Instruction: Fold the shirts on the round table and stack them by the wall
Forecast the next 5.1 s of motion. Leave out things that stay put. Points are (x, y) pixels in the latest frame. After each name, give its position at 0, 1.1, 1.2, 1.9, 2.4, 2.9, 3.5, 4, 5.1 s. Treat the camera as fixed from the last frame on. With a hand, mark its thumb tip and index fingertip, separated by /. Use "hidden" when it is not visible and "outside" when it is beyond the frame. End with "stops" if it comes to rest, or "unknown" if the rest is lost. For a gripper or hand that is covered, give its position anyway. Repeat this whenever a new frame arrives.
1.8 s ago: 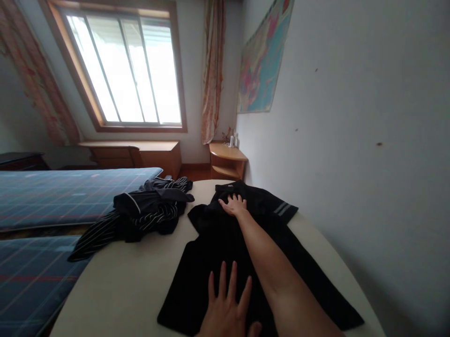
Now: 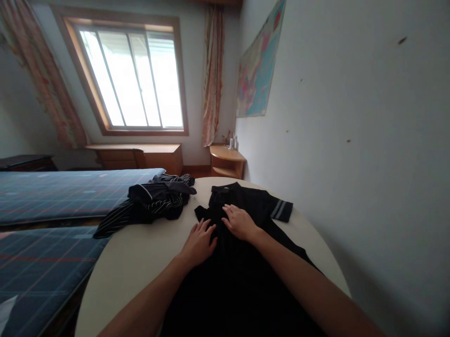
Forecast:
black polo shirt with gray-striped sleeve: (236, 255) (234, 251) (235, 250) (234, 251) (235, 256) (236, 255) (235, 251) (236, 242) (232, 249)
left hand: (214, 238)/(216, 226) (190, 209)/(193, 202) (186, 206)/(188, 201) (195, 217)/(197, 208) (192, 216)/(191, 216) (198, 200)/(195, 203) (200, 212)/(207, 208) (203, 190)/(207, 190) (215, 227)/(210, 214)
right hand: (222, 218)/(221, 208) (213, 208)/(213, 201) (214, 205)/(215, 196) (234, 215)/(233, 209) (243, 220)/(242, 214) unknown

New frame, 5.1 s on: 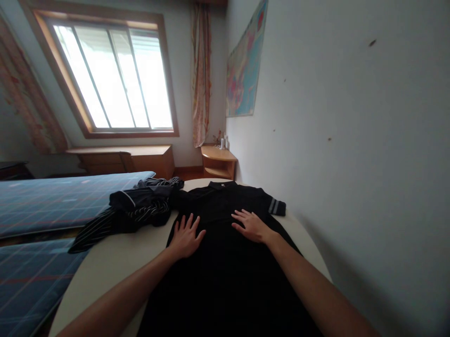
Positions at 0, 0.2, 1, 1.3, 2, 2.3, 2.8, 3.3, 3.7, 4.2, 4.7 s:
black polo shirt with gray-striped sleeve: (221, 253) (221, 253) (219, 262) (218, 262) (221, 264) (221, 265) (220, 255) (221, 244) stops
left hand: (203, 231)/(199, 217) (202, 226)/(199, 213) (205, 237)/(201, 221) (206, 236)/(201, 222) (205, 232)/(206, 221) (208, 241)/(207, 224) (210, 216)/(210, 203) (205, 204)/(200, 197) (203, 205)/(201, 197) (220, 211)/(218, 200) unknown
right hand: (232, 224)/(231, 215) (229, 226)/(229, 214) (229, 233)/(235, 217) (227, 235)/(234, 218) (232, 228)/(236, 217) (229, 237)/(235, 220) (232, 231)/(234, 219) (232, 215)/(233, 203) (240, 204)/(251, 197) (257, 199)/(264, 199) (263, 202)/(263, 193)

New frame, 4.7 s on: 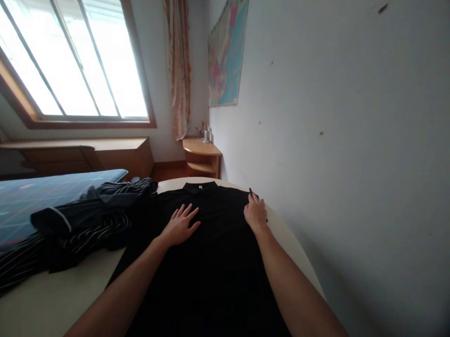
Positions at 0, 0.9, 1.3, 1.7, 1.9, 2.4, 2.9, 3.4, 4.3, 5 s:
black polo shirt with gray-striped sleeve: (200, 256) (201, 254) (200, 253) (199, 254) (199, 254) (199, 254) (198, 252) (197, 254) (197, 263) (196, 266)
right hand: (248, 205)/(249, 194) (247, 202)/(250, 199) (232, 204)/(222, 192) (224, 212)/(224, 210) (218, 213)/(221, 210) (214, 215)/(222, 203) (213, 200)/(223, 192) (219, 198)/(224, 192) (244, 210)/(245, 210) (245, 209)/(248, 208)

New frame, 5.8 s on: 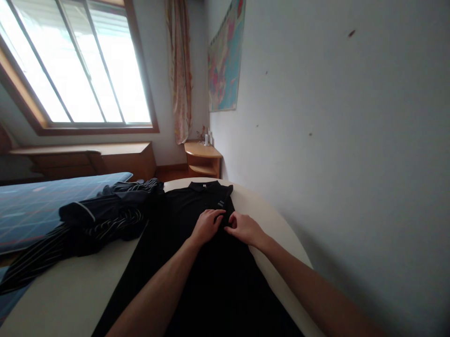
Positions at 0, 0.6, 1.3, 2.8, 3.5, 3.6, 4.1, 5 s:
black polo shirt with gray-striped sleeve: (197, 255) (193, 255) (194, 255) (193, 238) (194, 236) (194, 236) (194, 243) (202, 245)
left hand: (222, 217)/(226, 212) (215, 209)/(217, 209) (209, 215)/(213, 212) (208, 217)/(215, 211) (207, 217)/(214, 209) (208, 217)/(214, 210) (206, 216)/(211, 206) (217, 215)/(218, 205)
right hand: (227, 229)/(230, 224) (219, 256)/(216, 234) (212, 289)/(203, 261) (228, 183)/(226, 184) (222, 181)/(220, 182) (221, 183)/(219, 183) (211, 222)/(210, 208) (227, 228)/(223, 218)

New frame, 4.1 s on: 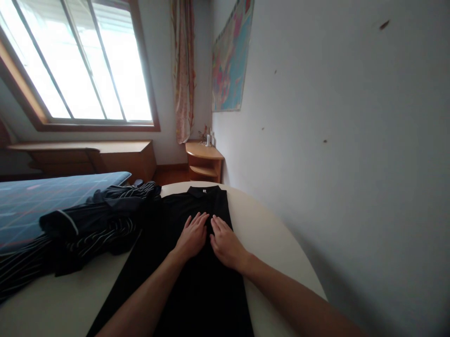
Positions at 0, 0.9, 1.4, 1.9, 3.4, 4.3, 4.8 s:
black polo shirt with gray-striped sleeve: (190, 259) (199, 262) (196, 272) (192, 284) (191, 290) (197, 297) (201, 301)
left hand: (204, 228)/(211, 216) (216, 227)/(218, 215) (238, 331)/(250, 320) outside outside outside outside
right hand: (210, 236)/(209, 219) (228, 244)/(223, 231) (231, 245)/(226, 232) (238, 254)/(235, 239) (242, 237)/(245, 239) (231, 243)/(233, 243) (229, 247)/(229, 233)

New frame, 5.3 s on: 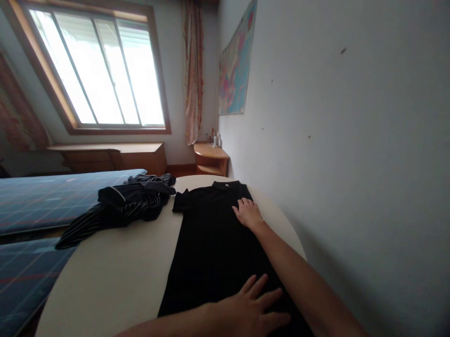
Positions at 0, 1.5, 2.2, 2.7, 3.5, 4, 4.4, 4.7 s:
black polo shirt with gray-striped sleeve: (221, 249) (230, 231) stops
left hand: outside/(291, 320) (189, 205)/(188, 198) (189, 202)/(187, 190) (196, 206)/(208, 196) (198, 206)/(203, 204) (196, 207)/(203, 207) (197, 207)/(201, 208) (197, 205)/(197, 206)
right hand: (234, 208)/(238, 203) (217, 188)/(219, 184) (209, 190)/(211, 187) (203, 186)/(207, 190) (221, 199)/(225, 201) (213, 186)/(212, 183) (212, 187)/(209, 184) (203, 192)/(206, 188)

